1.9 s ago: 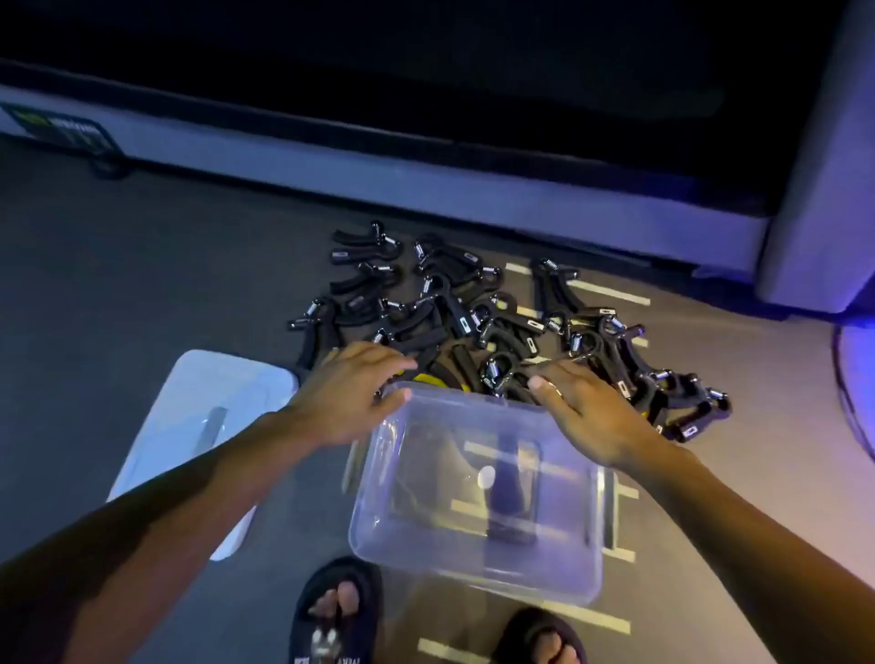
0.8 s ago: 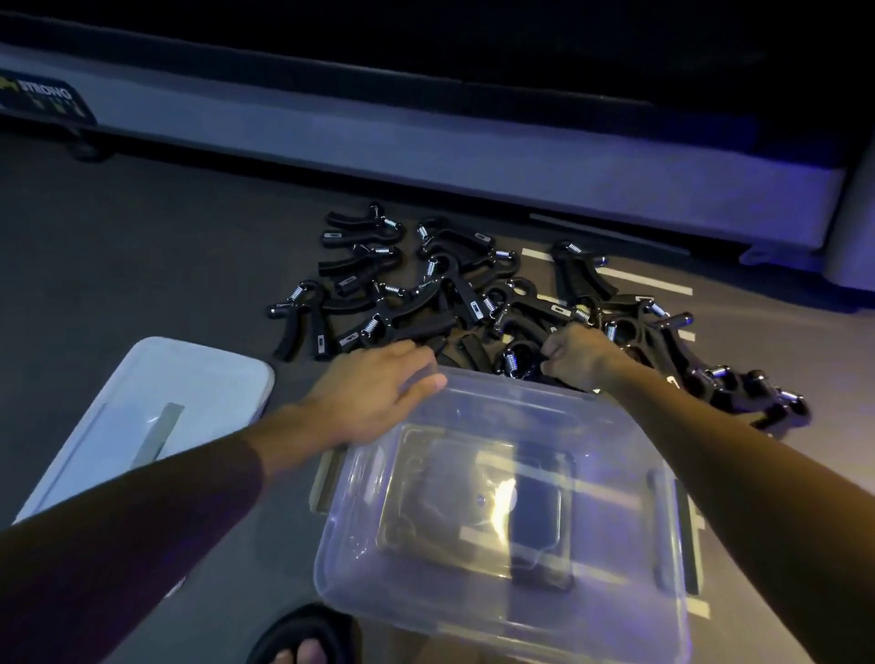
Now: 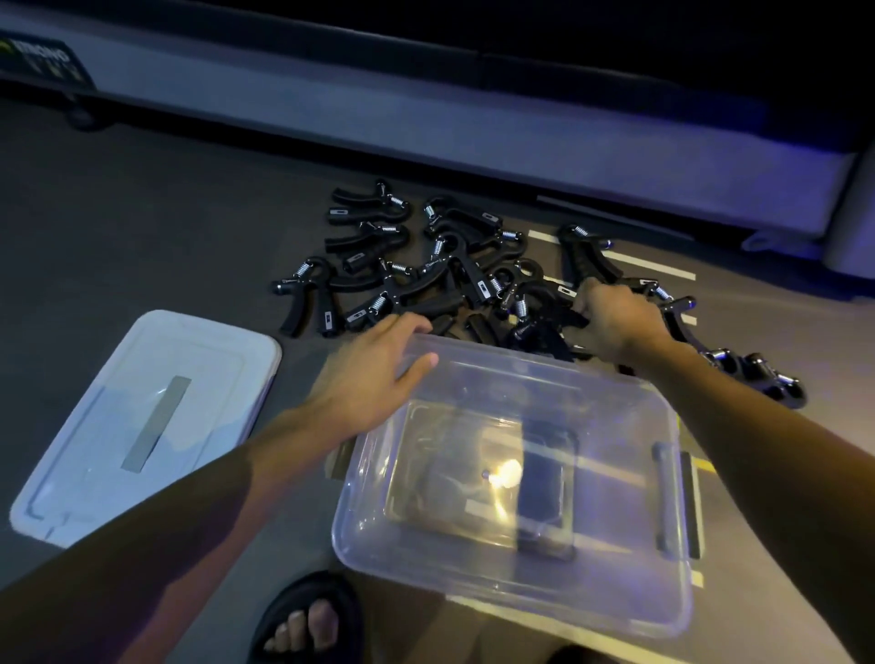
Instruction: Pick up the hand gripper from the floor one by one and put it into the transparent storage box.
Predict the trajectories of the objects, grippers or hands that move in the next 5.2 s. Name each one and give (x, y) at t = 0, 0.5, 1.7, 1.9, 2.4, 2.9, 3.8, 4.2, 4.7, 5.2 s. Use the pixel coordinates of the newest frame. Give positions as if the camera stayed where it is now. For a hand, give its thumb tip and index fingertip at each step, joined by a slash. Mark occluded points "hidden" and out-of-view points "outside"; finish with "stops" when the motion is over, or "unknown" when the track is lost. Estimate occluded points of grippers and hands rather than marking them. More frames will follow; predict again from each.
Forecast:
black hand gripper: (554, 329) (478, 363) (437, 473) (435, 475) (431, 474) (427, 496) stops
black hand gripper: (537, 288) (537, 288) (537, 288) (537, 288) (537, 288) (535, 284) (529, 277) (516, 300) (467, 402) (472, 478)
left hand: (434, 356)/(426, 332) (400, 332)/(426, 373) (428, 358)/(437, 332) (424, 354)/(436, 330) (419, 354)/(434, 332) (425, 359)/(443, 344) (425, 356)/(444, 338) (409, 380)/(424, 359) (437, 406)/(433, 412) (418, 390)/(426, 364)
right hand: (564, 332)/(579, 310) (528, 420)/(519, 375) (470, 435)/(468, 434) (466, 438)/(469, 423) (454, 471)/(457, 416) (504, 303)/(497, 313) (545, 257)/(553, 254) (551, 224)/(549, 246) (504, 318)/(497, 332) (518, 425)/(508, 415)

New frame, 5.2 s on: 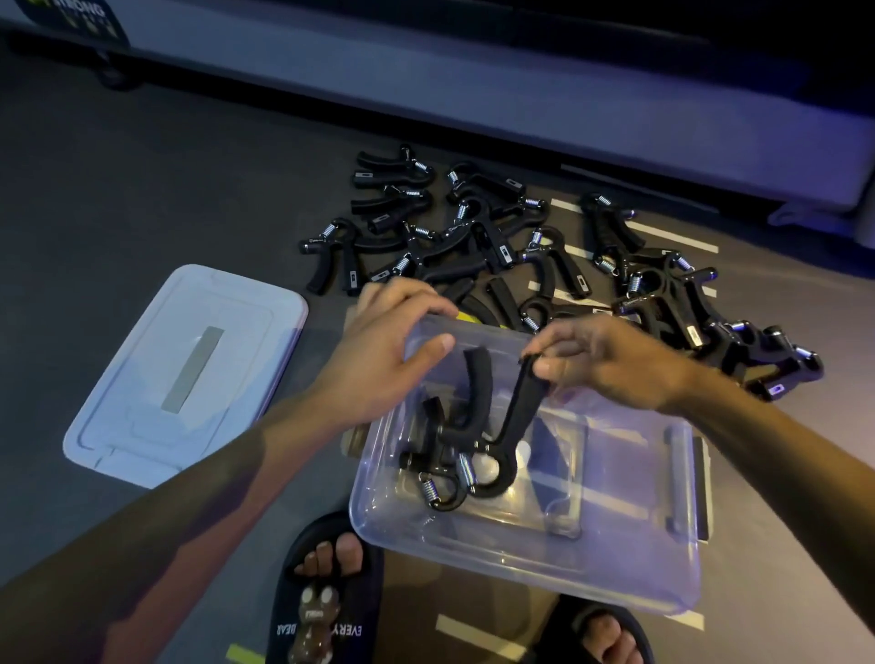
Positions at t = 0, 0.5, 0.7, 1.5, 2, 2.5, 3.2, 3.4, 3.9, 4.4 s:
black hand gripper: (492, 422) (452, 453) (447, 453) (440, 451) (436, 453) (438, 453) (439, 453) (439, 453) (439, 453) (444, 448)
left hand: (446, 332)/(454, 310) (449, 351)/(463, 310) (448, 353)/(462, 312) (448, 353)/(464, 311) (448, 353)/(463, 313) (448, 352)/(463, 312) (445, 353)/(462, 313) (446, 354)/(463, 314) (445, 353)/(462, 314) (459, 327)/(466, 318)
right hand: (539, 371)/(529, 363) (497, 413)/(493, 410) (489, 411)/(484, 405) (463, 429)/(463, 395) (448, 418)/(466, 404) (458, 441)/(477, 417) (447, 443)/(463, 445) (452, 443)/(471, 447) (451, 452)/(471, 456) (523, 291)/(525, 312)

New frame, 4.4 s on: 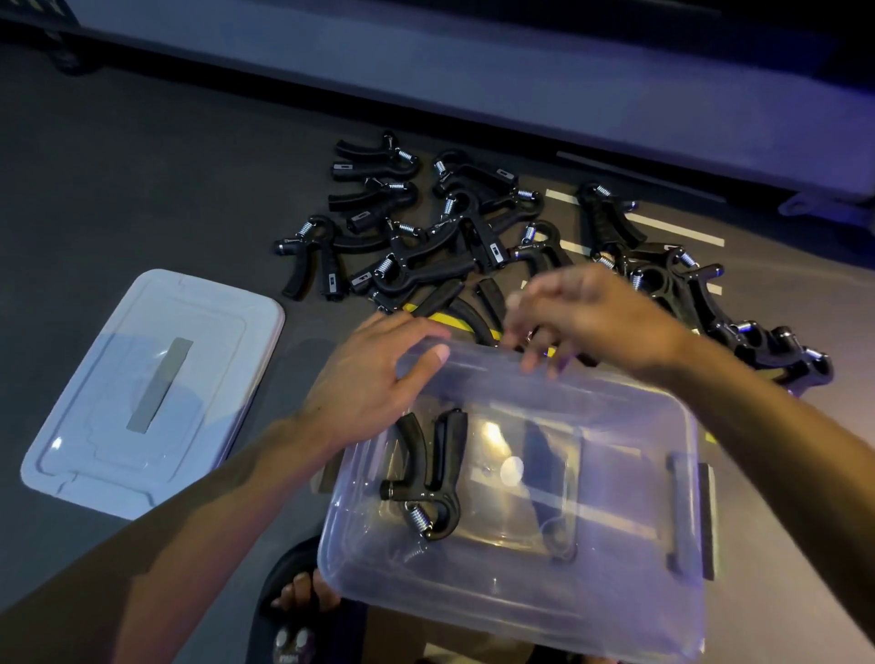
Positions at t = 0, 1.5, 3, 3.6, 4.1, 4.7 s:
black hand gripper: hidden (514, 327) (428, 474) stops
left hand: (440, 347)/(450, 334) (488, 328)/(469, 330) (432, 344)/(440, 340) stops
right hand: (510, 308)/(514, 330) (543, 258)/(550, 242) (462, 423)/(457, 418) (431, 469)/(452, 474) (471, 400)/(474, 427) (520, 349)/(527, 330)

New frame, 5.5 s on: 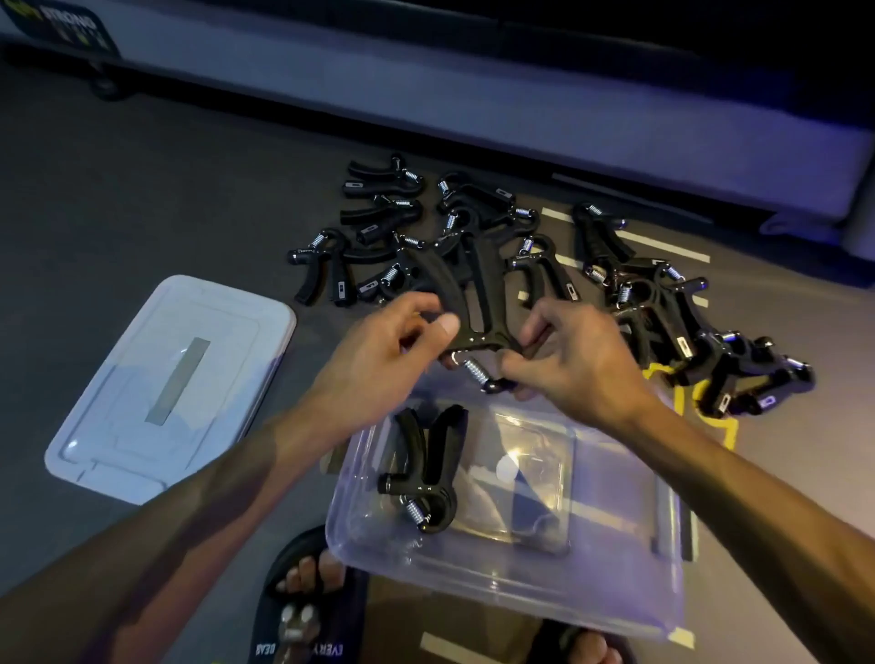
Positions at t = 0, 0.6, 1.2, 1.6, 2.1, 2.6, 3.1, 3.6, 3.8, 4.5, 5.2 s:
black hand gripper: (468, 315) (458, 472) (427, 470) (423, 470) (422, 469) (424, 468) (424, 468) (424, 468) hidden hidden hidden
black hand gripper: (426, 270) (426, 270) (426, 270) (426, 270) (426, 270) (426, 270) (417, 266) (482, 306) (434, 456) (421, 471) (423, 470)
left hand: (451, 314)/(454, 313) (413, 365)/(423, 341) (416, 368)/(436, 331) (416, 366)/(436, 330) (415, 365)/(437, 331) (421, 329)/(437, 331) (424, 328)/(438, 332) (398, 347)/(421, 329) (390, 347)/(412, 319) (391, 342)/(417, 318) (399, 336)/(421, 324)
right hand: (496, 365)/(522, 353) (489, 413)/(488, 413) (451, 438)/(452, 405) (438, 446)/(447, 393) (424, 442)/(461, 455) (472, 288)/(471, 285) (447, 251)/(461, 261) (539, 251)/(525, 263) (477, 395)/(474, 399) (445, 434)/(458, 412) (459, 335)/(466, 353)

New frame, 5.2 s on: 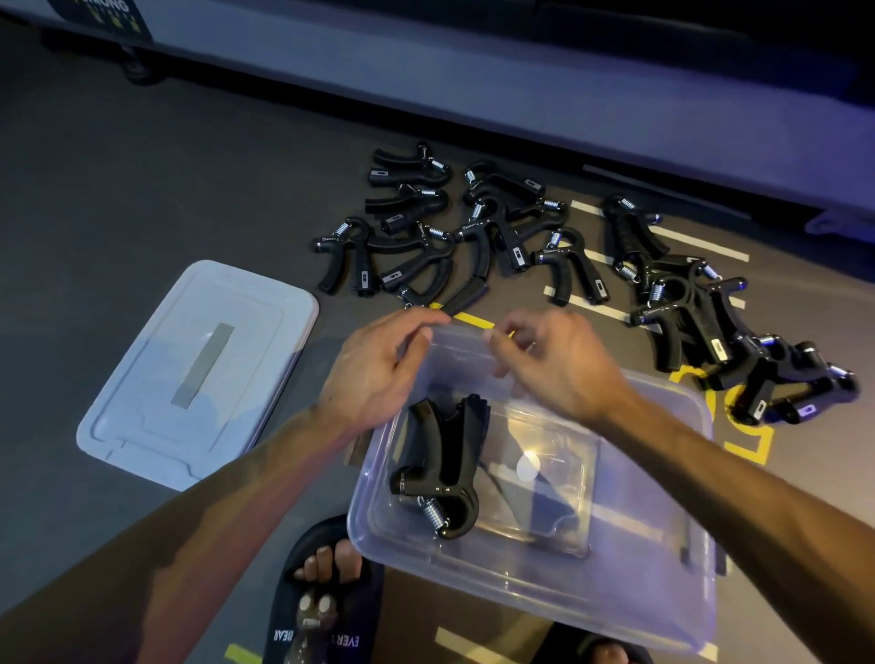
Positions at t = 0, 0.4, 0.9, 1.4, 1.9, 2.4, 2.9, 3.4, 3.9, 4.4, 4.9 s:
black hand gripper: (446, 290) (442, 294) (448, 304) (476, 308) (533, 250) (452, 463) (441, 468) stops
left hand: (425, 328)/(448, 317) (441, 317)/(437, 340) (440, 317)/(441, 340) (442, 317)/(434, 344) (420, 329)/(433, 318) (415, 325)/(433, 318) (415, 325)/(433, 318) (415, 323)/(435, 317) (415, 323)/(433, 321) (441, 301)/(449, 336) (442, 304)/(453, 335)
right hand: (488, 330)/(493, 348) (478, 299)/(468, 286) (478, 309)/(469, 290) (495, 322)/(495, 299) (583, 248)/(593, 206) (493, 417)/(484, 389) (485, 422)/(475, 398) (473, 429)/(468, 383) (480, 380)/(485, 373) (524, 269)/(528, 272) (509, 218)/(502, 213)

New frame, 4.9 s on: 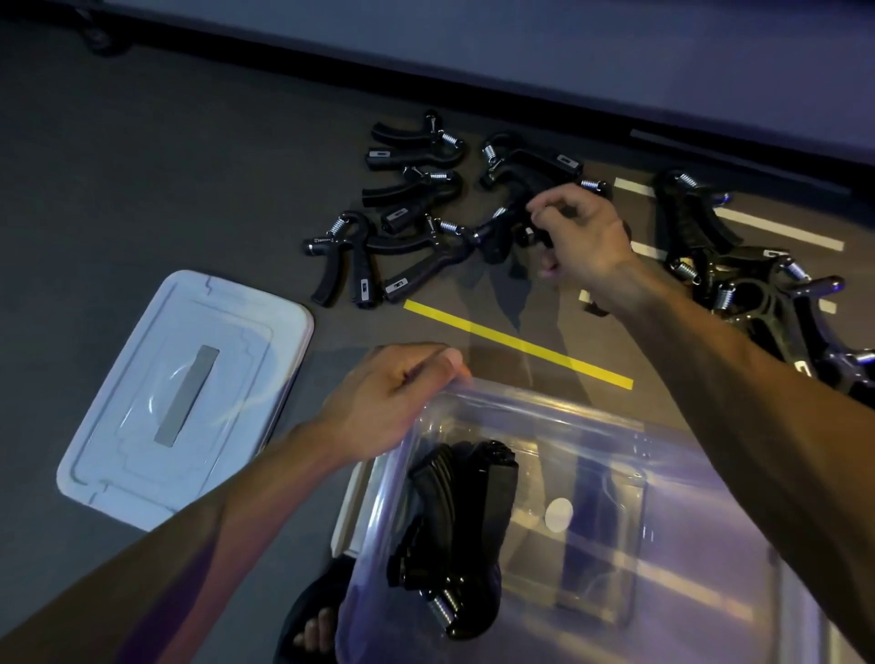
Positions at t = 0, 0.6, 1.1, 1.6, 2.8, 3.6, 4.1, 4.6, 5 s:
black hand gripper: (509, 226) (556, 433) (457, 590) (452, 567) (450, 564) (451, 565) (451, 549) stops
left hand: (452, 349)/(468, 380) (417, 391)/(439, 385) (408, 395)/(434, 367) (409, 394)/(437, 367) (409, 394)/(437, 366) (410, 395)/(437, 369) (410, 394)/(436, 365) (436, 372)/(462, 370) (464, 368)/(482, 378)
right hand: (538, 216)/(530, 209) (573, 343)/(598, 372) (491, 461)/(520, 530) (466, 532)/(509, 596) (466, 576)/(506, 628) (455, 622)/(499, 634) (455, 612)/(500, 602) (555, 382)/(564, 429) (588, 314)/(589, 307)

